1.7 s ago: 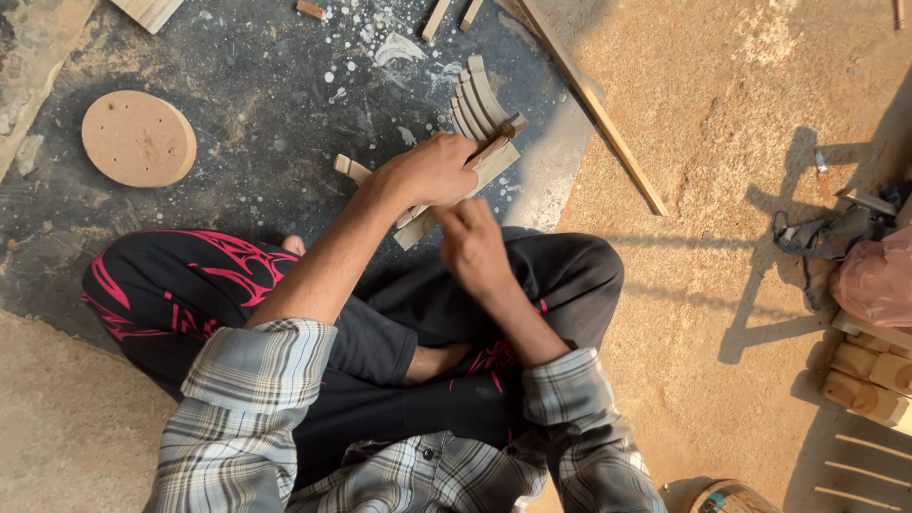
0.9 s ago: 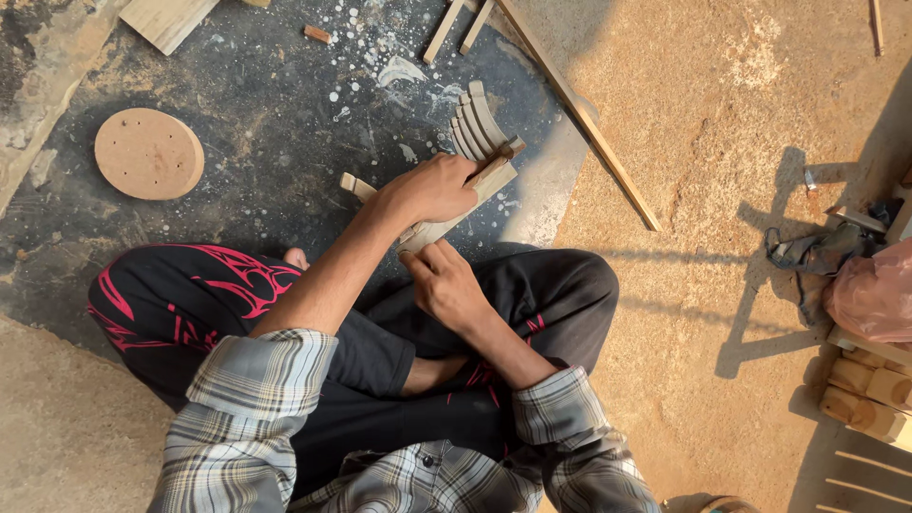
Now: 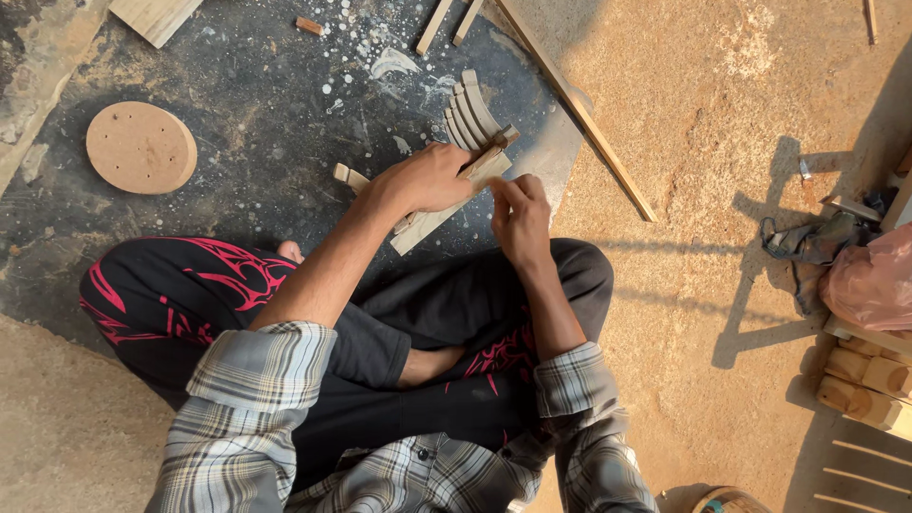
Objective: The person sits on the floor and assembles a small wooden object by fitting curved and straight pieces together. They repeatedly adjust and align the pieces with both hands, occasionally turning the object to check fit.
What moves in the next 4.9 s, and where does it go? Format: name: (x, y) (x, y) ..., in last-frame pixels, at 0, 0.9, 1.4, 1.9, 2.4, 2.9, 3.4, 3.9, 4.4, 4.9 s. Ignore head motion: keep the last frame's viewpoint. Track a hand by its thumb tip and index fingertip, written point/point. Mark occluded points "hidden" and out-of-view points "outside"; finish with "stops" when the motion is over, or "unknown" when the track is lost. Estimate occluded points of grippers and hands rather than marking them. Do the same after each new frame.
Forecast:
wooden rack with curved slats: (445, 182) (446, 195) (415, 196) (413, 183) (392, 183) (357, 165) (340, 141) (344, 139) stops
small folded piece of sandpaper: hidden (538, 199) (474, 244) (441, 236) (420, 258) (389, 236) (368, 212) (378, 214) (389, 216) (400, 219)
left hand: (457, 183)/(458, 183) (461, 189)/(465, 184) (445, 190)/(432, 183) (458, 137)/(422, 138) (422, 134)/(408, 132) (362, 118)/(368, 123) (351, 106)/(360, 106) (360, 112)/(363, 118) (367, 117)/(370, 133) (366, 115)/(371, 126)
right hand: (487, 198)/(480, 186) (520, 172)/(520, 166) (455, 228)/(460, 219) (437, 230)/(435, 217) (413, 251)/(414, 245) (391, 245)/(386, 232) (379, 227)/(359, 206) (382, 242)/(359, 223) (378, 213)/(375, 206) (420, 208)/(407, 202)

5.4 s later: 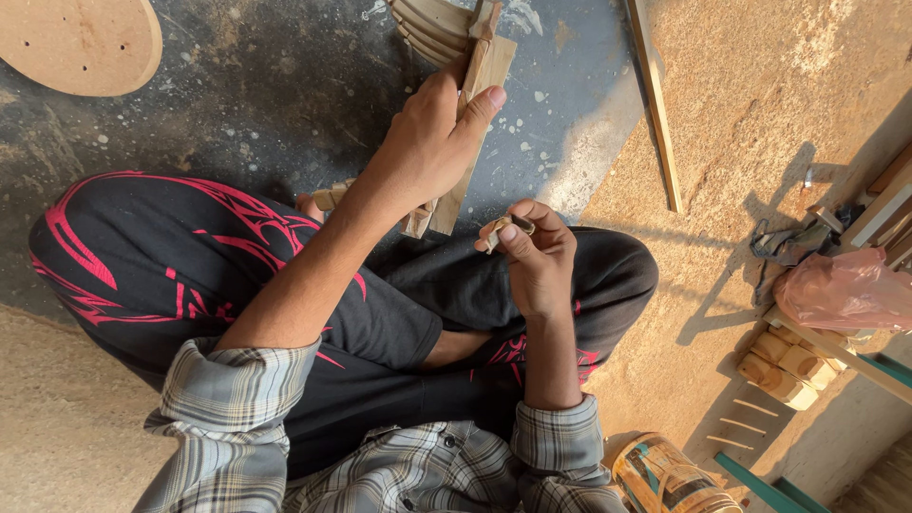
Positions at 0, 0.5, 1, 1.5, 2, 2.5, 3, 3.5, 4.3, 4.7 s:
wooden rack with curved slats: (452, 114) (451, 113) (451, 114) (450, 114) (450, 114) (449, 115) (449, 120) (470, 123) (478, 141) (488, 150)
small folded piece of sandpaper: (506, 231) (519, 194) (524, 184) (488, 199) (451, 213) hidden hidden hidden (511, 256) (501, 257)
left hand: (494, 96)/(472, 94) (495, 96)/(471, 98) (497, 98)/(470, 103) (495, 99)/(470, 104) (496, 96)/(474, 92) (493, 97)/(465, 106) (490, 97)/(460, 112) (513, 107)/(487, 95) (500, 154)/(470, 134) (516, 144)/(491, 110)
right hand: (504, 225)/(507, 214) (523, 196)/(534, 193) (522, 195)/(535, 172) (481, 194)/(471, 168) (464, 236)/(455, 209) (484, 181)/(477, 142) (496, 109)/(502, 69) (527, 88)/(528, 42) (520, 266)/(520, 243) (479, 233)/(481, 206)

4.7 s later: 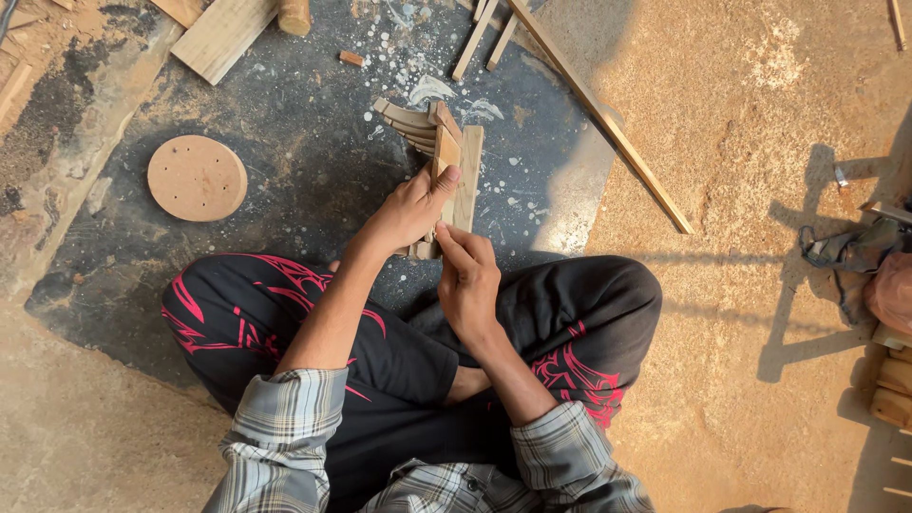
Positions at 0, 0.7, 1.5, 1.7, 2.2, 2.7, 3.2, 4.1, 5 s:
wooden rack with curved slats: (443, 182) (458, 194) stops
small folded piece of sandpaper: (475, 265) (445, 258) (439, 257) (439, 263) stops
left hand: (452, 168)/(447, 158) (457, 172)/(463, 172) (459, 171)/(459, 168) (460, 171)/(459, 170) (462, 170)/(458, 167) (466, 170)/(464, 166) (464, 173)/(461, 171) (465, 167)/(461, 157) (465, 167)/(459, 155)
right hand: (449, 246)/(439, 220) (454, 279)/(450, 254) (441, 285)/(444, 263) (447, 276)/(444, 254) (445, 273)/(442, 255) (447, 274)/(443, 261) (450, 277)/(444, 262) (445, 283)/(439, 268) (444, 283)/(440, 263)

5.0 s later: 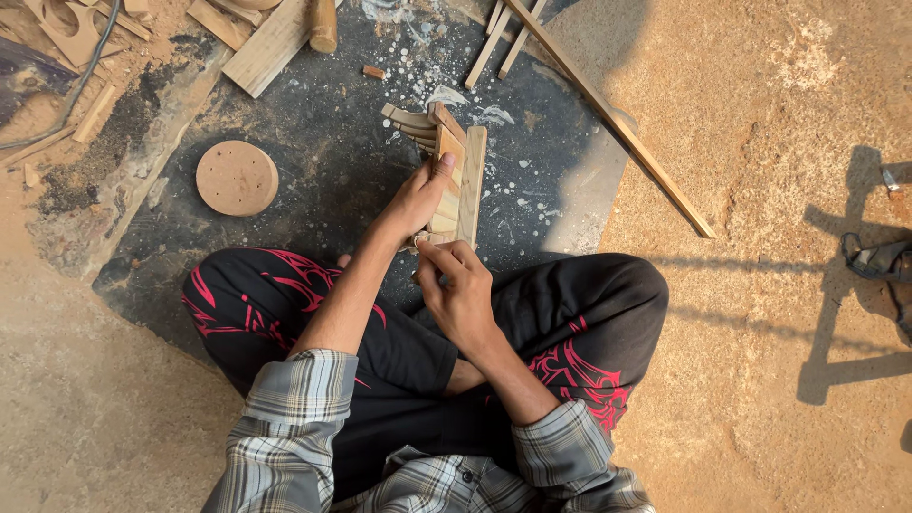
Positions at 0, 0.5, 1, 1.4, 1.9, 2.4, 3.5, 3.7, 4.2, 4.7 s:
small folded piece of sandpaper: (419, 241) (426, 244) (441, 251) (441, 245) (440, 253) (435, 253) (435, 254) (435, 251) (430, 266) (435, 258)
right hand: (425, 258)/(420, 237) (433, 250)/(430, 237) (448, 244)/(443, 226) (447, 243)/(447, 226) (441, 244)/(439, 231) (438, 240)/(437, 241) (443, 238)/(443, 239) (444, 239)/(444, 238) (436, 246)/(442, 251) (446, 239)/(446, 241)

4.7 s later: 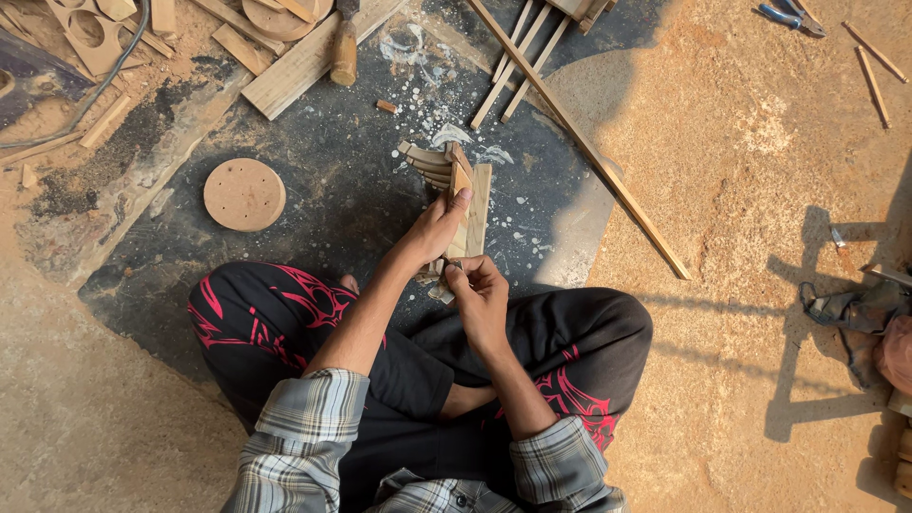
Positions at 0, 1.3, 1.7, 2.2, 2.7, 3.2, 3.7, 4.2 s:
small folded piece of sandpaper: (443, 285) (433, 286) (431, 294) (428, 308) (441, 269) stops
right hand: (455, 268)/(454, 270) (444, 273)/(445, 276) (441, 279)/(441, 284) (442, 286)/(449, 287) (444, 285)/(441, 268) (446, 284)/(444, 266) (454, 271)/(453, 254) (448, 280)/(446, 259)

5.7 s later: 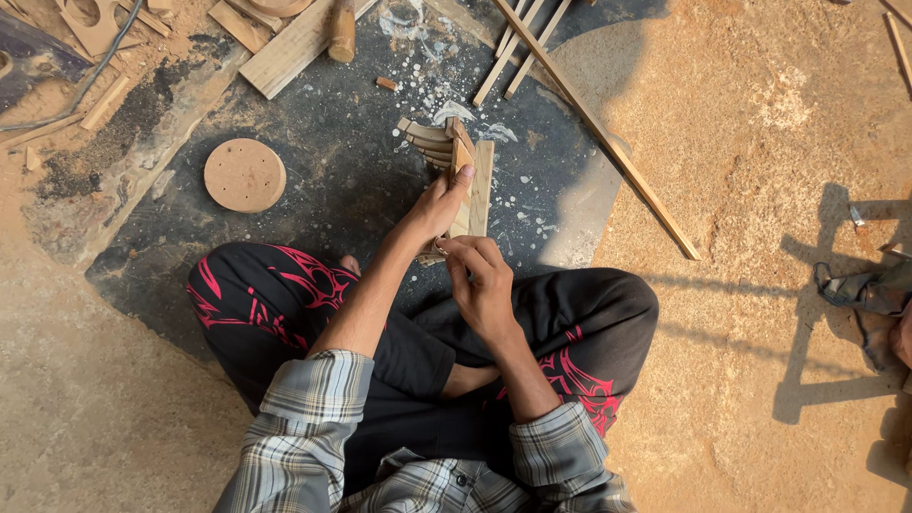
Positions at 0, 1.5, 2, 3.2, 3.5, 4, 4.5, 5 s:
wooden rack with curved slats: (456, 188) (462, 193) (461, 191) (472, 205) (466, 202) (467, 201) (473, 194) (469, 188)
small folded piece of sandpaper: (439, 245) (460, 261) (455, 265) hidden hidden hidden hidden hidden
left hand: (470, 163)/(464, 164) (446, 255)/(441, 236) (442, 256)/(438, 235) (444, 254)/(450, 231) (437, 259)/(444, 234) (437, 249)/(430, 238) (445, 239)/(433, 227) (441, 233)/(424, 222)
right hand: (453, 252)/(447, 240) (466, 263)/(464, 252) (468, 259)/(467, 249) (488, 230)/(480, 200) (481, 241)/(465, 209) (500, 225)/(495, 185) (506, 223)/(500, 181) (496, 217)/(487, 174)

